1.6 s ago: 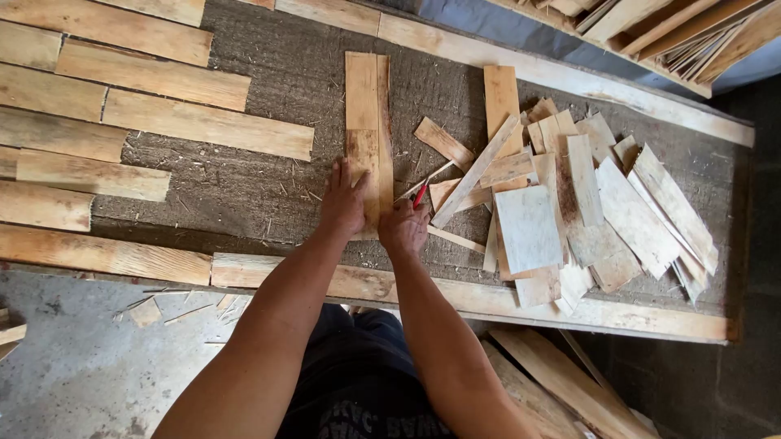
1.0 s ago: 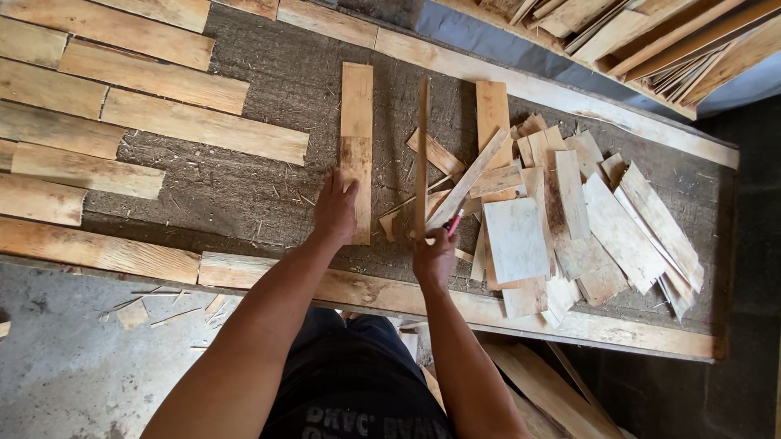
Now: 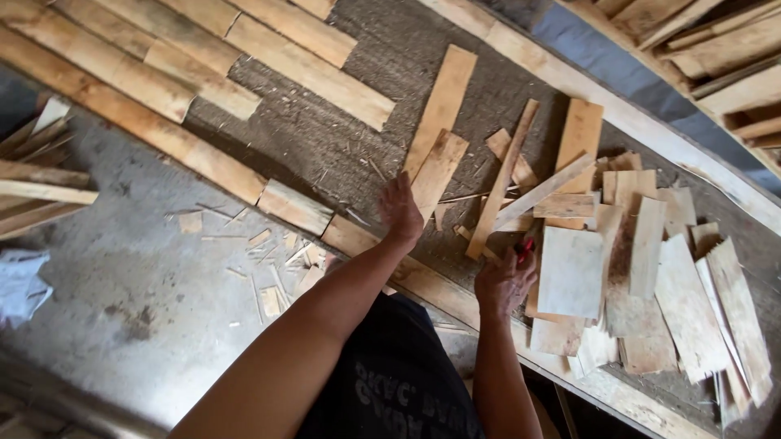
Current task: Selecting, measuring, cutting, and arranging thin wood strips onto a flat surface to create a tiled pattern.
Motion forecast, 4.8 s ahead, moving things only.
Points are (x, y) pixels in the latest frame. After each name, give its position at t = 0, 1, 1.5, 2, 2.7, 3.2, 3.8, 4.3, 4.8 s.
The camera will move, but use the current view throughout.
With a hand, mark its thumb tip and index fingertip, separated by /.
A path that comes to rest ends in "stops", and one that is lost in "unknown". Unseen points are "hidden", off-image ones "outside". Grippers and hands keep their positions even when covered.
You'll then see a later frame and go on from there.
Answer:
long wood strip: (436, 118) (433, 121) (429, 124) (435, 118) (367, 181) (266, 167) (263, 129) (251, 128) (253, 128)
left hand: (409, 202)/(403, 172) (416, 210)/(408, 197) (402, 194)/(391, 175) (406, 189)/(398, 174) (289, 168)/(295, 160) (200, 126)/(212, 122) (197, 139)/(173, 110) (195, 139)/(177, 111) (199, 138)/(186, 112)
right hand: (491, 263)/(510, 248) (433, 222)/(452, 206) (419, 226)/(438, 194) (415, 237)/(432, 207) (390, 214)/(407, 162) (316, 206)/(322, 163) (291, 175)/(303, 134) (281, 172)/(292, 131) (282, 173)/(295, 134)

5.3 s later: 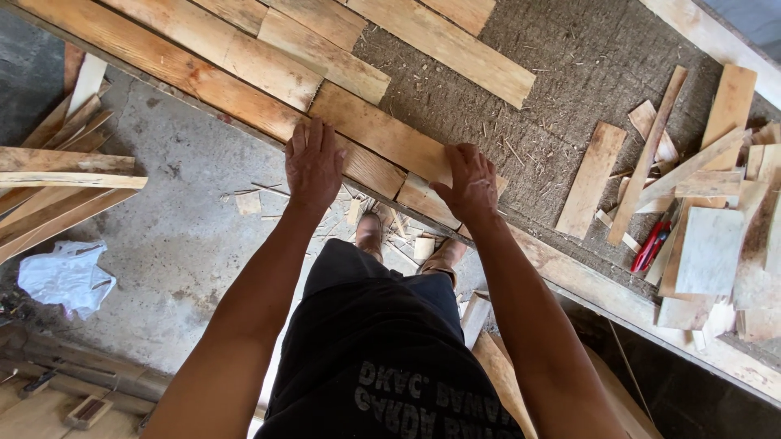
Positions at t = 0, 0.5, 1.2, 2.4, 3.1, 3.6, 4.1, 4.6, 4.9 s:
long wood strip: (400, 143) (403, 142) (409, 146) (410, 145) (411, 145) (411, 148) (417, 161) stops
left hand: (344, 153)/(327, 123) (347, 153)/(331, 124) (349, 155)/(332, 126) (333, 122)/(300, 90) (333, 123)/(302, 93) (334, 125)/(303, 93) (335, 131)/(299, 97) (437, 257)/(438, 218) (483, 263)/(481, 221)
right hand: (432, 188)/(449, 147) (435, 188)/(452, 146) (511, 197)/(509, 194) (501, 194)/(506, 193) (500, 192)/(505, 195) (505, 192)/(510, 191) (539, 215)/(538, 211) (520, 252)/(523, 249) (511, 235)/(510, 223)

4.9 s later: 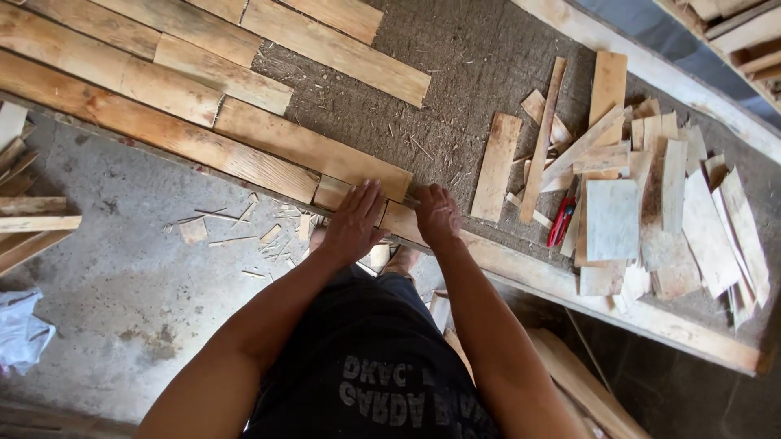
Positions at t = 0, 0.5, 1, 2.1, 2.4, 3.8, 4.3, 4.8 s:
short brown-stained wood strip: (495, 167) (495, 167) (495, 167) (485, 166) (486, 163) (501, 160) (501, 160) (510, 160)
narrow brown wood strip: (543, 140) (543, 140) (543, 140) (543, 140) (543, 140) (539, 121) (560, 128) (592, 156)
wide pale wood piece: (611, 219) (611, 219) (611, 219) (608, 219) (602, 217) (383, 64) (406, 96) (463, 133)
left hand: (389, 233)/(381, 193) (397, 224)/(385, 190) (402, 225)/(391, 191) (487, 206)/(470, 182) (490, 208)/(473, 185) (368, 101)/(365, 89) (392, 125)/(391, 113) (446, 153)/(442, 143)
right hand: (419, 206)/(416, 195) (431, 204)/(429, 193) (573, 239)/(572, 228) (585, 234)/(615, 223) (586, 247)/(619, 232) (521, 191)/(539, 173) (545, 193)/(562, 181) (484, 195)/(536, 161)

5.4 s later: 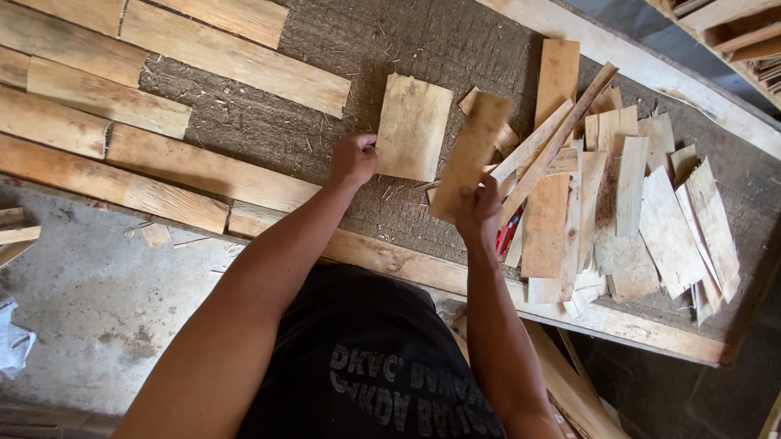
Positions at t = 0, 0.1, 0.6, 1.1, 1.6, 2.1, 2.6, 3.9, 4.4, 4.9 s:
short brown-stained wood strip: (470, 156) (446, 139) (406, 117) (405, 113) (400, 114) (398, 114) (399, 115) stops
wide pale wood piece: (412, 128) (405, 125) (430, 116) (430, 112) (424, 110) (423, 112) (425, 113) (433, 114) stops
left hand: (378, 150)/(379, 140) (380, 150)/(378, 140) (384, 144)/(381, 136) (384, 142)/(380, 133) (381, 139)/(377, 132) (379, 139)/(377, 135) (377, 141)/(377, 135) (376, 133)/(375, 109) (378, 131)/(368, 105) (382, 133)/(383, 109)
right hand: (468, 186)/(476, 176) (446, 173)/(455, 162) (407, 148)/(420, 129) (404, 145)/(417, 143) (401, 147)/(415, 146) (401, 145)/(415, 146) (407, 152)/(422, 143) (390, 185)/(404, 140) stops

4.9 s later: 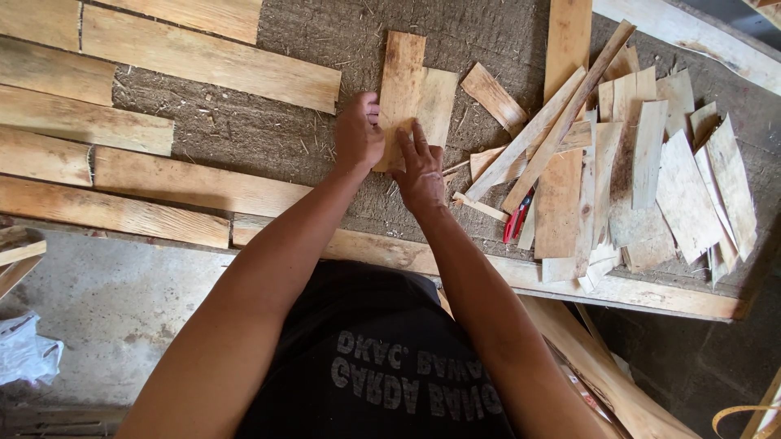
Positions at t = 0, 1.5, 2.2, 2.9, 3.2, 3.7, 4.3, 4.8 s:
short brown-stained wood strip: (399, 100) (399, 79) (400, 95) stops
red utility knife: (517, 217) (519, 210) (542, 164) (426, 95) (424, 97) (424, 101) (423, 113) (421, 129)
left hand: (374, 123)/(374, 96) (396, 116)/(391, 107) (396, 156)/(402, 98) (394, 160)/(405, 87) (388, 152)/(406, 86) (391, 158)/(407, 88) stops
right hand: (387, 179)/(401, 130) (506, 213)/(531, 207) (540, 196)/(548, 152) (428, 130)/(435, 85) (428, 132)/(431, 89) (430, 127)/(429, 93) (428, 138)/(428, 104) (427, 157)/(426, 116)

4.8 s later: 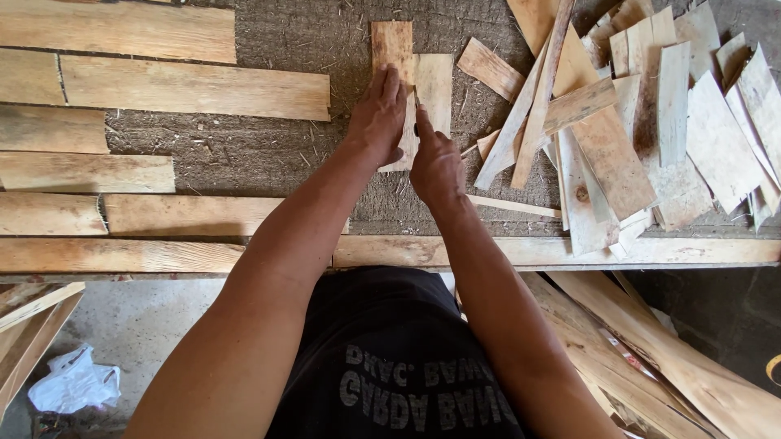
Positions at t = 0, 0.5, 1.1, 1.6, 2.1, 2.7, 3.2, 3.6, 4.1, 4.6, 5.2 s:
short brown-stained wood strip: (393, 91) (388, 90) (386, 85) (388, 85) (391, 86) (390, 84) (390, 82) (398, 94) (398, 95) (402, 85) (463, 33)
red utility knife: (419, 119) (415, 135) (413, 153) (415, 172) (435, 170) (416, 69) (416, 103) (460, 170) (430, 124) (444, 132) (523, 84)
wide pale wood piece: (430, 98) (430, 98) (430, 98) (430, 98) (430, 98) (430, 98) (430, 98) (430, 98) (430, 98) (422, 117) (357, 159)
left hand: (394, 154)/(399, 75) (404, 107)/(396, 72) (399, 130)/(391, 66) (404, 154)/(392, 66) (398, 151)/(395, 68) (394, 148)/(392, 70) (392, 145)/(396, 66) (386, 132)/(404, 71) (392, 141)/(364, 127) (393, 134)/(390, 125) (375, 177)/(365, 173)
right hand: (429, 148)/(422, 105) (429, 176)/(419, 130) (426, 192)/(416, 143) (429, 210)/(418, 166) (444, 193)/(436, 161) (425, 97)/(422, 62) (430, 139)/(422, 97) (460, 197)/(449, 161) (396, 181)/(429, 128) (421, 165)/(426, 138) (499, 101)/(509, 84)

